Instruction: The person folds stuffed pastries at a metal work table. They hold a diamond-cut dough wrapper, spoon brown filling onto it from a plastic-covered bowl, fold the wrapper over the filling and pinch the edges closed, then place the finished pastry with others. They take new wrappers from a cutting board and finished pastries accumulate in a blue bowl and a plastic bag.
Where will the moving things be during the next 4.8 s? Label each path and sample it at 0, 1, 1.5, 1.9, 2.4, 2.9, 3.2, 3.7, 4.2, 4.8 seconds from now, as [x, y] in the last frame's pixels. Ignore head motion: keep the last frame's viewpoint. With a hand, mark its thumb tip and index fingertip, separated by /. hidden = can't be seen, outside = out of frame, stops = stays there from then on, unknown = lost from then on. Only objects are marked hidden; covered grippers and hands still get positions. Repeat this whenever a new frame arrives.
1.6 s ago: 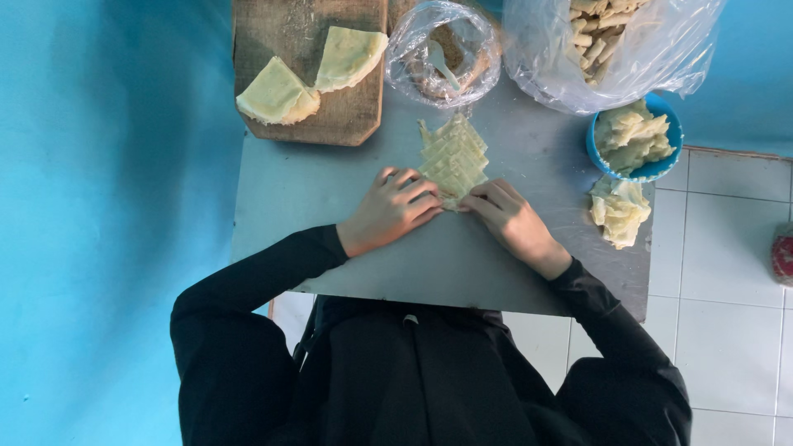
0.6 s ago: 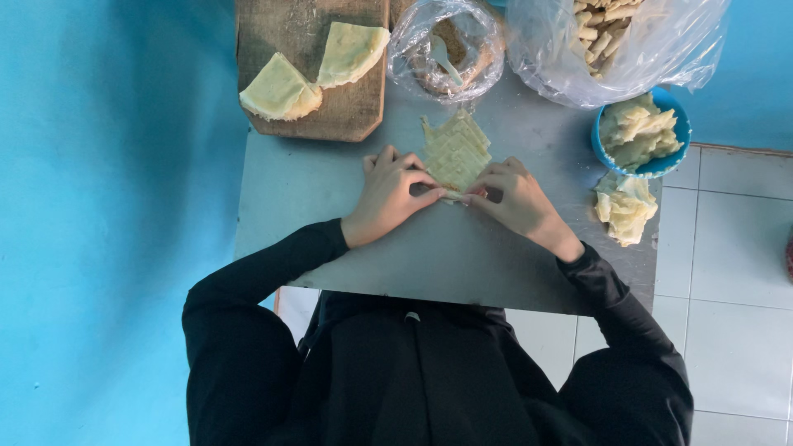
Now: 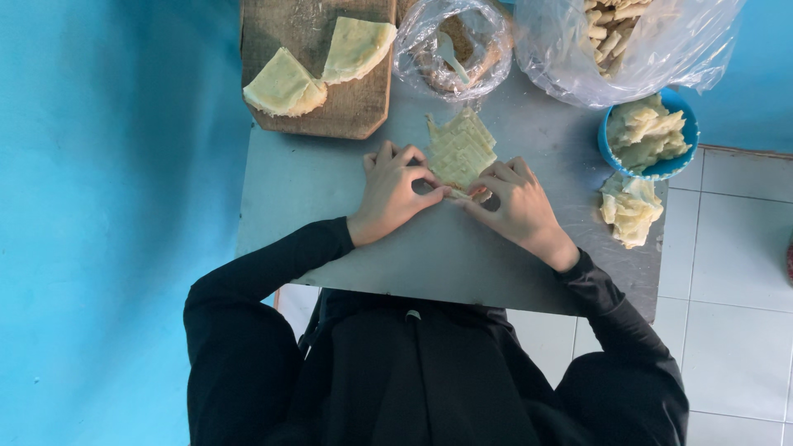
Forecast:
pale dough wrapper pastry: [460, 192] [456, 191] [460, 183] [457, 184] [458, 180] [458, 176] [459, 172] [460, 167] [456, 168] [473, 147]
left hand: [445, 195]/[432, 189] [447, 197]/[439, 189] [449, 188]/[432, 179] [449, 188]/[449, 181] [453, 187]/[448, 178] [450, 180]/[446, 173] [453, 177]/[450, 163] [447, 173]/[452, 153] [438, 193]/[444, 183] [422, 206]/[427, 197]
right hand: [465, 205]/[474, 190] [471, 200]/[471, 188] [470, 183]/[478, 171] [473, 195]/[467, 181] [466, 188]/[469, 177] [468, 181]/[469, 171] [477, 191]/[464, 172] [477, 180]/[462, 165] [472, 178]/[461, 162] [469, 155]/[471, 139]

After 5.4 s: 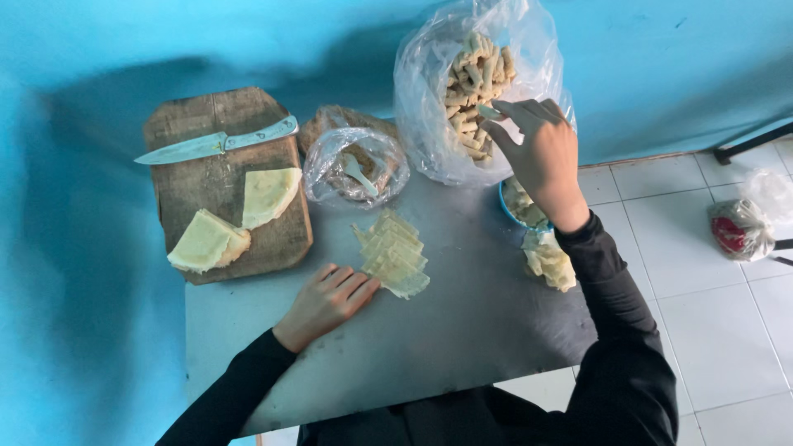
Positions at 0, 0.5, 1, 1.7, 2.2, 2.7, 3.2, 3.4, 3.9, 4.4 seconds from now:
small pale plastic spoon: [358, 173] [358, 173] [358, 173] [358, 173] [358, 173] [358, 173] [365, 175] [369, 162] [378, 176] [376, 172]
left hand: [365, 293]/[372, 281] [363, 294]/[373, 280] [364, 291]/[385, 271] [383, 287]/[387, 278] [382, 289]/[385, 279] [384, 292]/[390, 281] stops
right hand: [488, 127]/[494, 105] [512, 220]/[522, 197] [524, 251]/[520, 232] [443, 275]/[407, 254] [445, 271]/[413, 258] [422, 222]/[413, 200] [389, 190]/[391, 181] [403, 176]/[401, 167] [405, 175]/[392, 164] [402, 158]/[387, 162]

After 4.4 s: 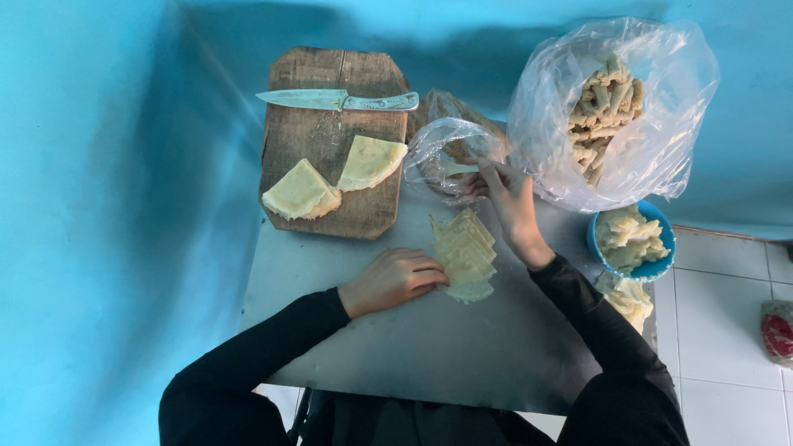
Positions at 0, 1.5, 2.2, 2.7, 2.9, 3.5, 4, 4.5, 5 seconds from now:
small pale plastic spoon: [463, 168] [476, 267] [476, 267] [496, 279] [493, 279] [490, 281] [472, 283] [469, 154] [454, 161]
left hand: [434, 290]/[442, 281] [433, 272]/[433, 262] [434, 274]/[434, 265] [435, 278]/[440, 267] [434, 276]/[445, 261] [438, 279]/[450, 259] [436, 277]/[454, 259] [447, 275]/[460, 254] [452, 275]/[462, 253]
right hand: [485, 162]/[467, 162] [514, 271]/[498, 266] [512, 288]/[503, 276] [541, 272]/[521, 272] [536, 272]/[518, 271] [520, 280]/[514, 274] [481, 321]/[478, 302] [480, 187]/[484, 167] [508, 282]/[508, 266]

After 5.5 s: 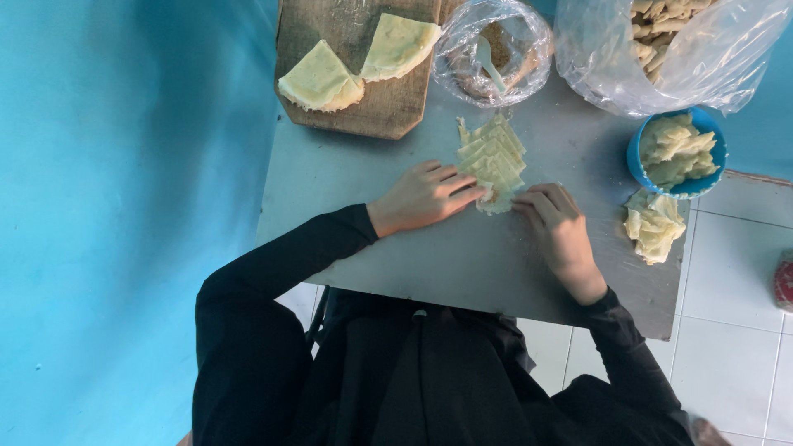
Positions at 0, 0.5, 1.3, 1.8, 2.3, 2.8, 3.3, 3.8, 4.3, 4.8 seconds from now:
left hand: [464, 201]/[481, 190] [459, 204]/[477, 195] [455, 208]/[471, 199] [452, 208]/[468, 199] [454, 206]/[475, 198] [454, 216]/[472, 199] [473, 203]/[470, 195] [468, 200]/[470, 189] [471, 197]/[469, 188] [468, 201]/[487, 182]
right hand: [522, 212]/[521, 199] [511, 212]/[503, 190] [506, 215]/[491, 194] [509, 220]/[492, 196] [507, 223]/[490, 196] [511, 228]/[493, 210] [496, 203]/[500, 191] [489, 212]/[492, 190] [492, 202]/[496, 190] [494, 205]/[494, 194]

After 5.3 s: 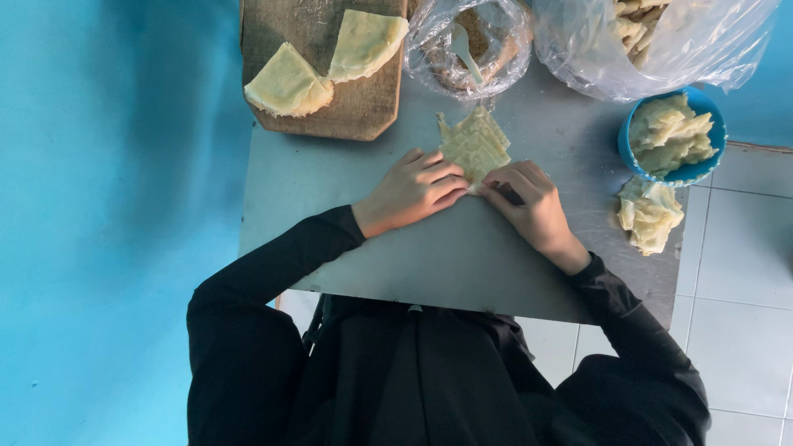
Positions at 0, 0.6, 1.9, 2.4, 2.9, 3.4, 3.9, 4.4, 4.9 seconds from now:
pale dough wrapper pastry: [473, 187] [471, 184] [467, 181] [467, 185] [467, 181] [469, 176] [464, 175] stops
left hand: [461, 194]/[461, 186] [460, 187]/[465, 164] [456, 179]/[445, 172] [452, 190]/[455, 180] [455, 192]/[455, 176] [454, 180]/[451, 174] [453, 182]/[451, 171] [451, 189]/[458, 156] [447, 184]/[448, 144]
right hand: [485, 195]/[491, 183] [486, 194]/[488, 185] [481, 185]/[487, 176] [480, 193]/[484, 178] [483, 186]/[486, 175] [480, 178]/[485, 167] [475, 186]/[477, 171] [476, 175]/[475, 166] [475, 175]/[473, 164]

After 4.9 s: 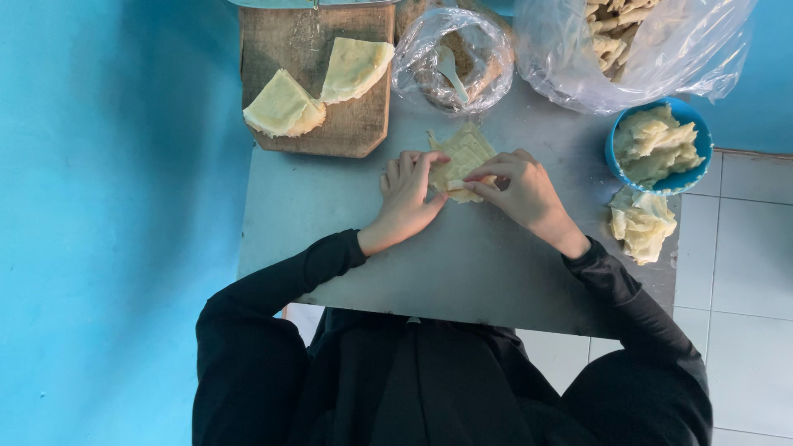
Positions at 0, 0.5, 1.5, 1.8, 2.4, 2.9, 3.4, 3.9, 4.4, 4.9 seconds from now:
pale dough wrapper pastry: [461, 185] [461, 179] [463, 178] [458, 175] [457, 170] [459, 163] [465, 150] [595, 64] hidden hidden
small pale plastic spoon: [451, 72] [451, 72] [451, 72] [451, 72] [451, 72] [451, 72] [451, 72] [451, 72] [451, 72] [470, 44]
left hand: [445, 198]/[444, 159] [455, 193]/[453, 174] [454, 186]/[458, 173] [450, 191]/[456, 167] [450, 182]/[454, 153] [436, 192]/[446, 157] [435, 201]/[439, 183] [434, 193]/[434, 189] [443, 187]/[449, 176] [439, 191]/[465, 173]
right hand: [470, 188]/[469, 178] [471, 184]/[472, 176] [473, 189]/[469, 176] [473, 187]/[470, 176] [474, 189]/[466, 170] [483, 174]/[470, 155] [472, 161]/[472, 140] [590, 81]/[601, 63] [474, 91]/[476, 76] [494, 72]/[489, 60]

